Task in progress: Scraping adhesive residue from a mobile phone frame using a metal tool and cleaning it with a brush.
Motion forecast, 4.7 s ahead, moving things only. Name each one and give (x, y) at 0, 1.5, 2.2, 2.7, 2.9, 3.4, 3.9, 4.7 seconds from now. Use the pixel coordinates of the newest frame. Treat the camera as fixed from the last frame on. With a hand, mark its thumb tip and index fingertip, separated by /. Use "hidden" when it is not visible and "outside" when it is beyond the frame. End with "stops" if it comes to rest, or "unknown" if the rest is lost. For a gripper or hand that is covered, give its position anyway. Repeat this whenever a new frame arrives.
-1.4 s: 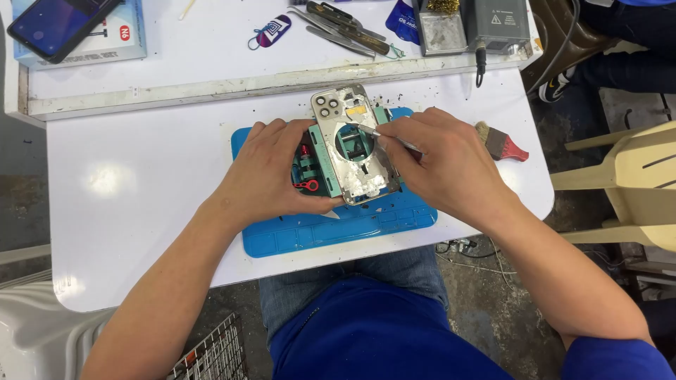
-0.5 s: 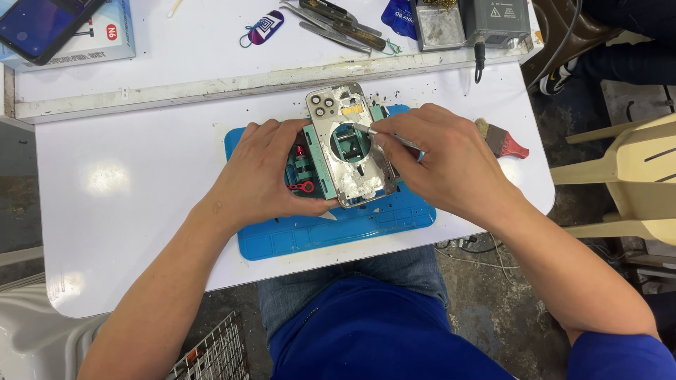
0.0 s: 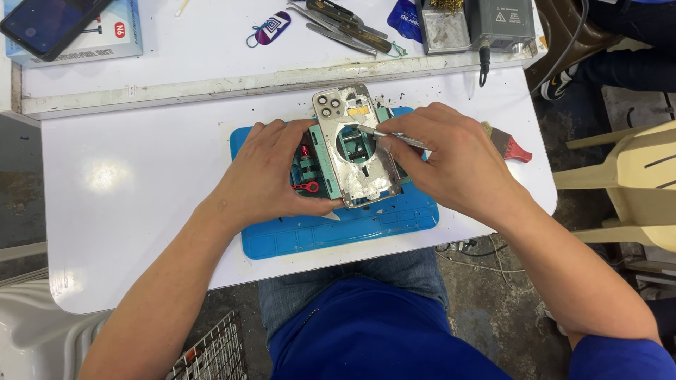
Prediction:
silver craft knife: (393, 136) (327, 157) (326, 156) (315, 160) (314, 160) (302, 155) (309, 161) (417, 125)
phone frame in green clamp: (352, 149) (347, 135) (347, 135) (347, 135) (347, 135) (347, 135) (347, 135) (349, 150)
left hand: (342, 211)/(319, 125) (314, 152)/(322, 146) (304, 145)/(314, 138) (301, 150)/(316, 148) (301, 151)/(316, 144) (275, 136)/(297, 137) (284, 143)/(305, 141) (335, 177)/(308, 115)
right hand: (392, 138)/(379, 130) (342, 157)/(337, 168) (329, 161)/(330, 159) (317, 166)/(319, 162) (316, 171)/(320, 166) (327, 178)/(325, 177) (319, 177)/(322, 166) (415, 129)/(409, 115)

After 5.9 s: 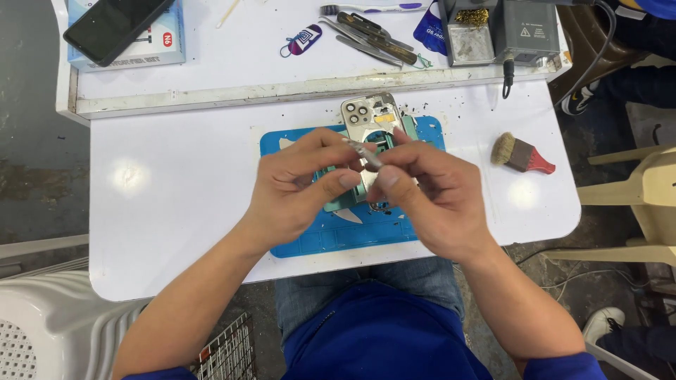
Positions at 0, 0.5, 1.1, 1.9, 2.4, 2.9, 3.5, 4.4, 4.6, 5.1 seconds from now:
silver craft knife: (374, 160) (353, 148) (387, 104) (374, 106) (370, 106) (422, 99) (440, 110) (441, 132) (445, 135) (451, 132)
left hand: (353, 175)/(362, 162) (339, 139)/(342, 154) (372, 88)/(380, 84) (357, 93)/(365, 88) (351, 89)/(362, 88) (345, 91)/(363, 74) (386, 129)/(394, 115) (387, 127)/(384, 124) (387, 131)/(387, 130) (384, 134)/(393, 124)
right hand: (386, 171)/(377, 172) (356, 152)/(363, 167) (410, 108)/(384, 144) (396, 98)/(385, 138) (370, 120)/(378, 103) (409, 96)/(398, 95) (408, 106)/(406, 109) (403, 131)/(405, 116) (404, 132)/(403, 122) (409, 135)/(419, 113)

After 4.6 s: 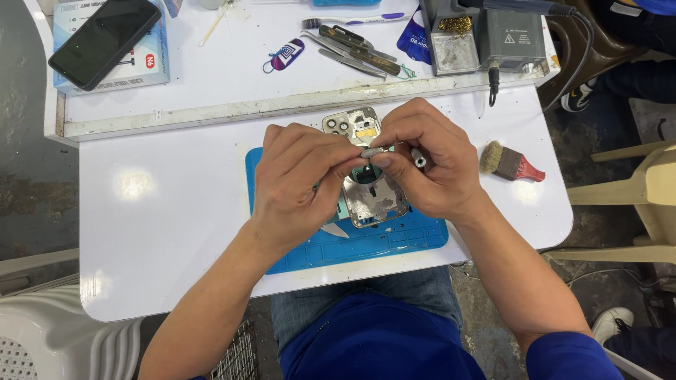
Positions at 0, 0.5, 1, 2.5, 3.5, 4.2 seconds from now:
silver craft knife: (417, 157) (424, 154) (416, 155) (383, 120) (355, 137) (362, 142)
left hand: (359, 154)/(359, 153) (356, 156)/(366, 147) (361, 157)/(363, 147) (340, 135)/(335, 118) (342, 134)/(339, 119) (352, 146)/(348, 126)
right hand: (376, 155)/(375, 144) (383, 157)/(391, 135) (380, 158)/(392, 124) (393, 128)/(373, 117) (369, 142)/(360, 135) (376, 142)/(366, 156)

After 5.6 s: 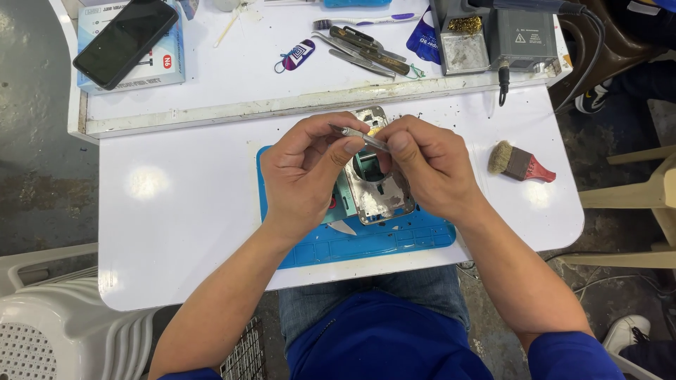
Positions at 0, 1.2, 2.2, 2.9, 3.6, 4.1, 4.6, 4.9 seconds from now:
silver craft knife: (372, 141) (372, 153) (375, 155) (466, 163) (396, 127) (379, 121) (380, 124) (389, 118)
left hand: (360, 139)/(356, 124) (368, 151)/(375, 140) (381, 155)/(394, 139) (368, 237)/(323, 117) (352, 216)/(329, 118) stops
right hand: (392, 129)/(374, 155) (378, 155)/(377, 163) (381, 152)/(375, 159) (462, 164)/(459, 167) (406, 131)/(398, 121) (383, 120)/(377, 126) (381, 128)/(376, 127) (388, 125)/(383, 129)

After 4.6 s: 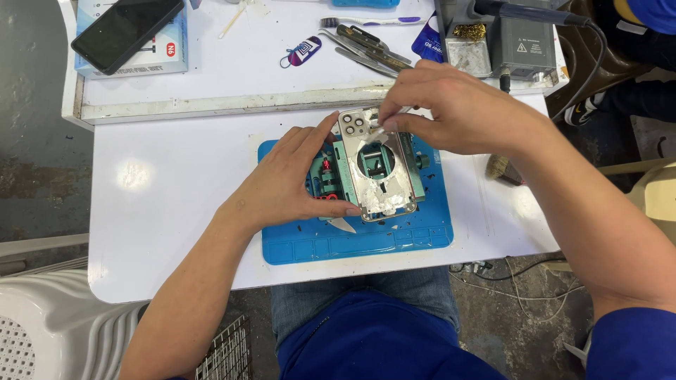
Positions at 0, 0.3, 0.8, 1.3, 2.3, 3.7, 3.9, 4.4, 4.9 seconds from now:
silver craft knife: (389, 122) (398, 116) (409, 126) (466, 88) (381, 195) (379, 192) (400, 195) (436, 195) (382, 184)
left hand: (358, 214)/(339, 113) (357, 213)/(338, 110) (356, 214)/(337, 111) (356, 229)/(336, 113) (389, 230)/(342, 160) (388, 226)/(336, 165) (389, 227)/(334, 163) (403, 212)/(328, 159) (397, 207)/(330, 158)
right hand: (390, 126)/(384, 125) (397, 123)/(392, 127) (396, 141)/(395, 136) (468, 92)/(460, 84) (399, 214)/(391, 199) (409, 222)/(387, 200) (411, 210)/(406, 192) (425, 196)/(417, 182) (402, 195)/(391, 188)

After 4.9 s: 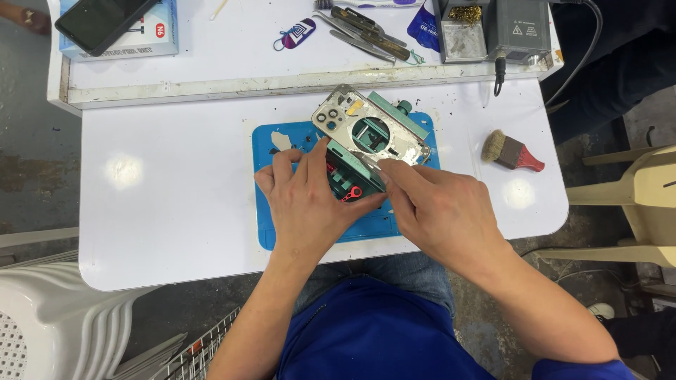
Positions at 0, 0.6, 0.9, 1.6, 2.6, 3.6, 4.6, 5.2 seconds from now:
silver craft knife: (377, 168) (369, 160) (366, 160) (364, 163) (369, 160) (373, 165) (363, 157) (376, 169)
right hand: (397, 179)/(386, 172) (398, 171)/(400, 179) (405, 184)/(393, 182) (411, 189)/(378, 164) (394, 171)/(392, 174) (393, 173)/(382, 163) (418, 173)/(385, 157) (398, 178)/(381, 166)

